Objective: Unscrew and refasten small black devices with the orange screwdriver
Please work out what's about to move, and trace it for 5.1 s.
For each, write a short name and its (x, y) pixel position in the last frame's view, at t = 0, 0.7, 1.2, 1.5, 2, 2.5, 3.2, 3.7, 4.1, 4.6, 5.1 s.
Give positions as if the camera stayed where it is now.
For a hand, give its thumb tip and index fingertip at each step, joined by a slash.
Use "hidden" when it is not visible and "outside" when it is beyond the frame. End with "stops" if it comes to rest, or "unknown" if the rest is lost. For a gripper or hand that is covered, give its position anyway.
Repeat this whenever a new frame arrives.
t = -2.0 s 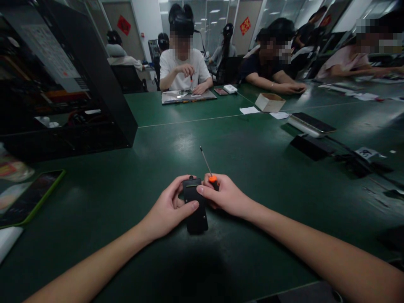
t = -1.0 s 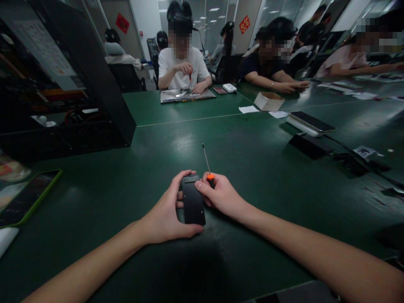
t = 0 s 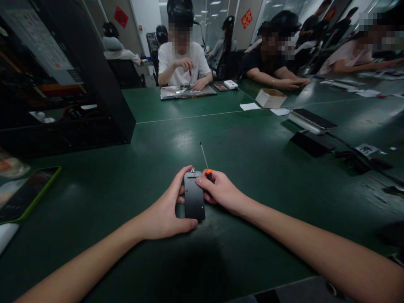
orange and black screwdriver: (208, 173) (211, 171) (209, 171) (211, 168) (207, 176) (200, 178) (201, 175) (200, 187) (203, 179) (199, 189) (193, 195)
black device housing with green circuit board: (194, 196) (194, 191) (190, 186) (188, 184) (182, 183) (177, 179) (171, 173) (173, 173) (173, 173) (172, 173) (167, 173)
flat black cover plate: (194, 197) (195, 192) (194, 186) (194, 184) (191, 185) (183, 180) (174, 174) (179, 174) (179, 173) (177, 175) (172, 176)
left hand: (198, 223)/(191, 167) (199, 215)/(187, 164) (201, 204)/(195, 172) (199, 201)/(194, 170) (190, 192)/(186, 173) unknown
right hand: (192, 179)/(204, 186) (192, 181)/(209, 183) (189, 183)/(206, 185) (191, 183)/(208, 180) (192, 186)/(197, 181) (205, 181)/(202, 173) (211, 182)/(207, 181) (214, 203)/(204, 205) (218, 188)/(207, 187) (211, 202)/(204, 203) (206, 214)/(194, 215)

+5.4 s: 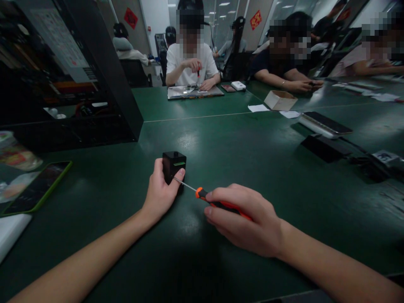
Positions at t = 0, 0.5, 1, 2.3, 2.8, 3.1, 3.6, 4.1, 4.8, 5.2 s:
orange and black screwdriver: (202, 194) (207, 191) (204, 193) (203, 184) (200, 189) (208, 188) (214, 176) (225, 160) (218, 179) (218, 179)
black device housing with green circuit board: (174, 171) (166, 170) (169, 171) hidden hidden hidden (170, 162) (169, 170) (171, 177) (172, 177)
flat black cover plate: (178, 173) (167, 170) (170, 171) hidden hidden hidden (172, 160) (173, 168) (171, 174) (172, 175)
left hand: (183, 171)/(175, 167) (172, 159)/(172, 162) (175, 163)/(173, 163) unknown
right hand: (212, 216)/(202, 215) (221, 210)/(211, 208) (214, 212)/(203, 209) (210, 192)/(203, 188) (207, 202)/(197, 197) (210, 192)/(204, 188) (214, 176)/(208, 171) (223, 164)/(220, 160) (217, 182)/(212, 178) (219, 182)/(214, 178)

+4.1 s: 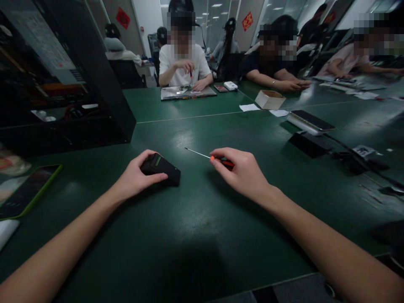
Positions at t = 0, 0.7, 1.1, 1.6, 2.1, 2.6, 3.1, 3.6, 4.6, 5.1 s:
orange and black screwdriver: (214, 159) (207, 177) (207, 177) (208, 176) (208, 176) (208, 177) (209, 178) (209, 179) (207, 180) (198, 185)
black device housing with green circuit board: (160, 170) (162, 177) (163, 177) (163, 178) (164, 178) (165, 179) (166, 180) (166, 181) (170, 180) (169, 181)
flat black cover plate: (164, 168) (162, 174) (163, 175) (163, 175) (164, 176) (165, 178) (166, 178) (166, 178) (171, 179) (170, 178)
left hand: (169, 175)/(160, 159) (171, 183)/(171, 169) (173, 183)/(172, 170) (174, 183)/(172, 170) (175, 184)/(172, 171) (176, 186)/(174, 172) (176, 187)/(175, 172) (176, 187)/(174, 173) (182, 189)/(179, 173) (181, 187)/(178, 172)
right hand: (212, 163)/(209, 159) (206, 180)/(202, 176) (208, 180)/(203, 177) (208, 180)/(203, 177) (210, 179)/(205, 176) (209, 181)/(204, 179) (211, 181)/(205, 180) (210, 183)/(205, 181) (199, 185)/(198, 186) (192, 187)/(189, 187)

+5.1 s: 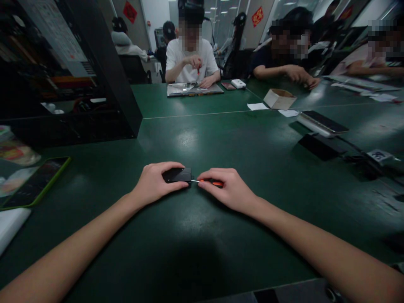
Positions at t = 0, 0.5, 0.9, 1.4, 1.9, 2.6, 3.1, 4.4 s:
orange and black screwdriver: (206, 183) (221, 174) (220, 171) (221, 172) (218, 173) (215, 175) (215, 171) (216, 169)
black device housing with green circuit board: (176, 177) (176, 178) (176, 178) (177, 178) (173, 177) (174, 176) (177, 174) (184, 185)
flat black cover plate: (177, 174) (177, 175) (177, 176) (177, 176) (174, 174) (175, 174) (178, 171) (185, 183)
left hand: (188, 184)/(185, 168) (187, 182)/(184, 169) (186, 183)/(184, 169) (185, 182)/(184, 169) (182, 182)/(182, 169) (183, 182)/(182, 170) (185, 178)/(183, 164) (187, 206)/(190, 163)
right hand: (200, 184)/(196, 184) (218, 177)/(214, 177) (220, 173)/(216, 174) (218, 175)/(214, 176) (215, 175)/(212, 177) (214, 179)/(209, 178) (211, 176)/(206, 174) (216, 174)/(209, 171)

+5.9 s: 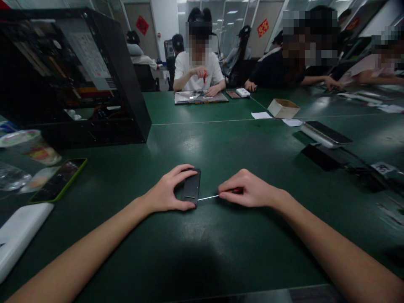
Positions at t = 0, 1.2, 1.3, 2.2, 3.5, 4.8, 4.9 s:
orange and black screwdriver: (223, 194) (220, 196) (224, 193) (221, 184) (218, 200) stops
black device housing with green circuit board: (191, 187) (188, 185) (188, 186) (191, 202) (188, 202) (363, 183) (370, 194)
flat black cover plate: (192, 185) (189, 187) (189, 187) (192, 189) (177, 181) (181, 183) (187, 190)
left hand: (193, 209)/(198, 174) (190, 209)/(191, 167) (191, 209)/(191, 166) (196, 209)/(198, 172) (179, 172)/(186, 172) (180, 176)/(178, 180) (185, 181)/(183, 184)
right hand: (219, 198)/(218, 201) (215, 201)/(223, 199) (218, 199)/(227, 197) (217, 188)/(222, 181) (193, 214)/(183, 182) (348, 190)/(365, 182) (352, 195)/(374, 194)

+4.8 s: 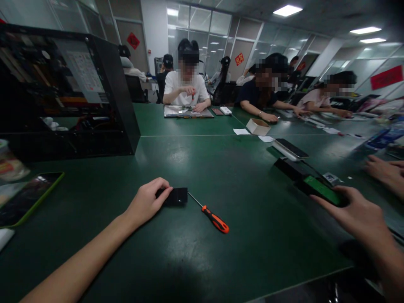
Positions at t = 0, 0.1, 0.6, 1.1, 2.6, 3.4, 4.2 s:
black device housing with green circuit board: (322, 192) (328, 201) (325, 199) (322, 196) (322, 196) hidden hidden
flat black cover plate: (173, 197) (179, 204) (188, 208) (187, 204) (328, 195) hidden hidden
left hand: (172, 190)/(170, 195) (177, 195)/(175, 198) (188, 205)/(187, 201) (182, 203)/(186, 202) (187, 212)/(195, 215) stops
right hand: (313, 198)/(323, 191) (317, 202)/(331, 201) (284, 196)/(283, 183) (192, 206)/(181, 199) (325, 199)/(324, 195) (301, 173)/(307, 184) (299, 177)/(313, 190)

